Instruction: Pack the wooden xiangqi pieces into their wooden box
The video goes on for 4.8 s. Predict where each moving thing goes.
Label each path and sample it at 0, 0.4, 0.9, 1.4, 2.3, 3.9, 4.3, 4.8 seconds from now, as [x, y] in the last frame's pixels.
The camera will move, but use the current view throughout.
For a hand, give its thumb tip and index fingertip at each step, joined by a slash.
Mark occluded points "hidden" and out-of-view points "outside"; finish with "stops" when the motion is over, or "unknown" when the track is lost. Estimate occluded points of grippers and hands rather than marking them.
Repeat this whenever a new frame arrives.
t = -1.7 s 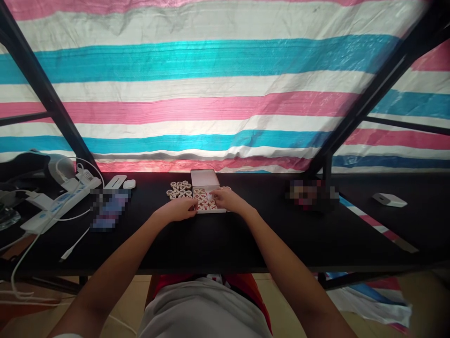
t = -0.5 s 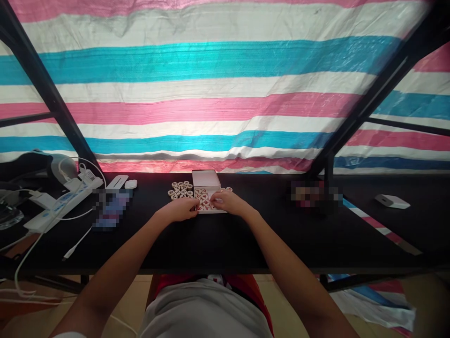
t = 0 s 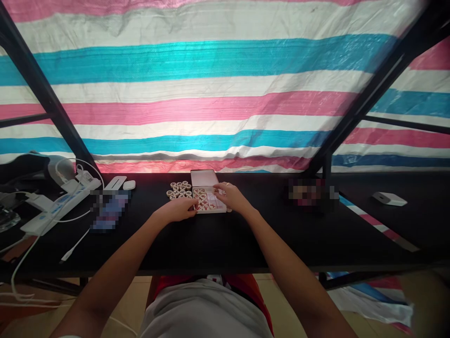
round wooden xiangqi piece: [216, 192] [218, 191] [240, 200] [234, 201] stops
right hand: [216, 193]/[212, 188] [218, 192]/[214, 188] [239, 201]/[237, 193] [233, 202]/[232, 193] [232, 212]/[226, 193] unknown

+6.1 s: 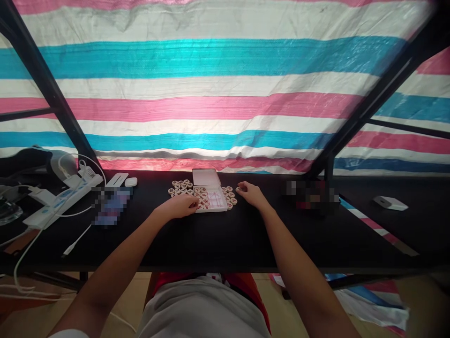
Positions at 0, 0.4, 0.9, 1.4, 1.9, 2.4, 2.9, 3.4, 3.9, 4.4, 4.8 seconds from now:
round wooden xiangqi piece: hidden hidden hidden hidden hidden [205, 205] [208, 202] [206, 204] [237, 190] [239, 194] [238, 195]
right hand: [238, 189]/[237, 185] [236, 192]/[234, 186] [236, 196]/[234, 186] [238, 195]/[226, 187] [237, 195]/[227, 187] [217, 205]/[205, 211] [218, 204]/[205, 207] [219, 208]/[204, 210] [240, 189]/[233, 189] [239, 195]/[238, 189] [238, 194]/[237, 187]

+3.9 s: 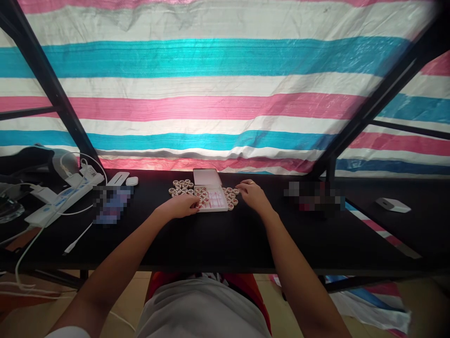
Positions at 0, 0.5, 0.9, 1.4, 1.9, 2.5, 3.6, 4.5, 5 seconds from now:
round wooden xiangqi piece: hidden hidden hidden hidden hidden [210, 199] [241, 201] [241, 201] hidden
round wooden xiangqi piece: hidden hidden hidden hidden hidden hidden hidden [206, 199] [217, 196]
right hand: [241, 190]/[234, 189] [240, 195]/[238, 189] [239, 194]/[238, 187] [242, 194]/[238, 188] [223, 193]/[219, 190] [209, 202]/[207, 200] [242, 202]/[240, 192] [213, 202]/[203, 198] [218, 198]/[215, 196]

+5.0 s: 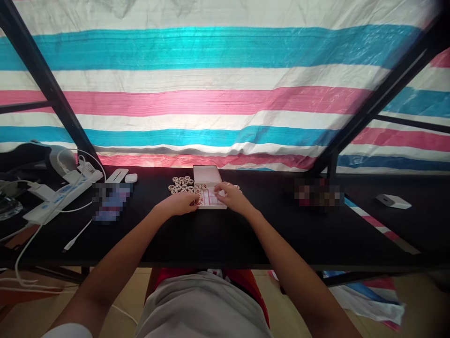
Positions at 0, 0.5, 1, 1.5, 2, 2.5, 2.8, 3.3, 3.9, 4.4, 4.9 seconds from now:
round wooden xiangqi piece: [217, 192] [244, 202] [239, 204] [238, 204] [237, 203] [237, 203] [237, 203] hidden hidden hidden hidden
round wooden xiangqi piece: hidden hidden hidden hidden hidden [203, 201] [202, 200] [207, 196] [243, 204] stops
left hand: [197, 207]/[194, 207] [197, 207]/[194, 207] [197, 207]/[193, 207] [197, 207]/[195, 207] [198, 204]/[201, 189] [196, 205]/[197, 204] [195, 205]/[195, 205] [195, 204]/[193, 206] stops
right hand: [217, 195]/[215, 193] [246, 207]/[237, 195] [241, 209]/[233, 199] [240, 208]/[232, 196] [230, 197]/[226, 193] [206, 202]/[201, 202] [203, 206]/[200, 208] [211, 199]/[206, 198] [246, 210]/[239, 207] [254, 207]/[250, 205] [233, 186]/[233, 180]

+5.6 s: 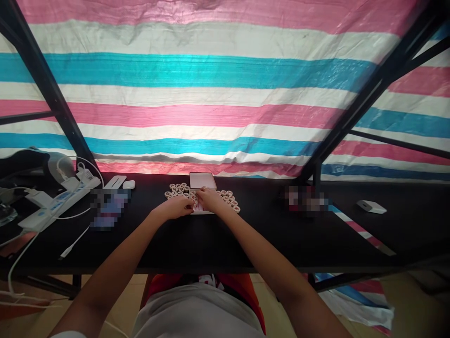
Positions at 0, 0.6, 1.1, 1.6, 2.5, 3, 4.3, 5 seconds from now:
round wooden xiangqi piece: [198, 193] [237, 189] [235, 193] [236, 194] [236, 194] hidden hidden hidden
round wooden xiangqi piece: hidden hidden hidden [196, 201] [252, 192] [241, 198] stops
round wooden xiangqi piece: hidden hidden hidden hidden hidden hidden [195, 197] [248, 200]
right hand: [199, 197]/[197, 197] [236, 189]/[234, 186] [238, 194]/[232, 188] [199, 206]/[192, 209] [250, 191]/[254, 185] [242, 202]/[240, 194] [197, 204]/[191, 201] [246, 202]/[243, 192]

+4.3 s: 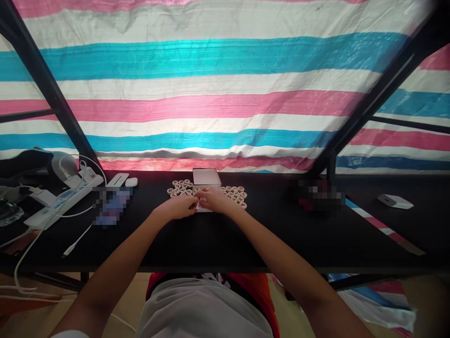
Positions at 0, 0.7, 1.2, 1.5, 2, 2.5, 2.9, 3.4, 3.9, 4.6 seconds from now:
round wooden xiangqi piece: [198, 194] [254, 196] [248, 200] [247, 200] [247, 200] [246, 200] [246, 201] [246, 201] hidden hidden
round wooden xiangqi piece: hidden hidden [195, 190] [195, 190] [195, 190] [195, 190] [196, 189] [252, 201] [249, 204] [247, 205]
left hand: [193, 210]/[193, 212] [194, 211]/[192, 211] [194, 211]/[192, 211] [194, 211]/[191, 211] [194, 211]/[192, 211] [194, 212]/[191, 211] [194, 210]/[193, 211] [170, 173]/[170, 171] [175, 177]/[177, 176] [182, 179]/[184, 179]
right hand: [200, 201]/[194, 198] [251, 198]/[249, 188] [246, 203]/[246, 189] [246, 204]/[245, 192] [245, 204]/[243, 192] [227, 191]/[221, 188] [197, 196]/[196, 194] [254, 204]/[250, 197] [247, 207]/[245, 198] [254, 206]/[249, 196]

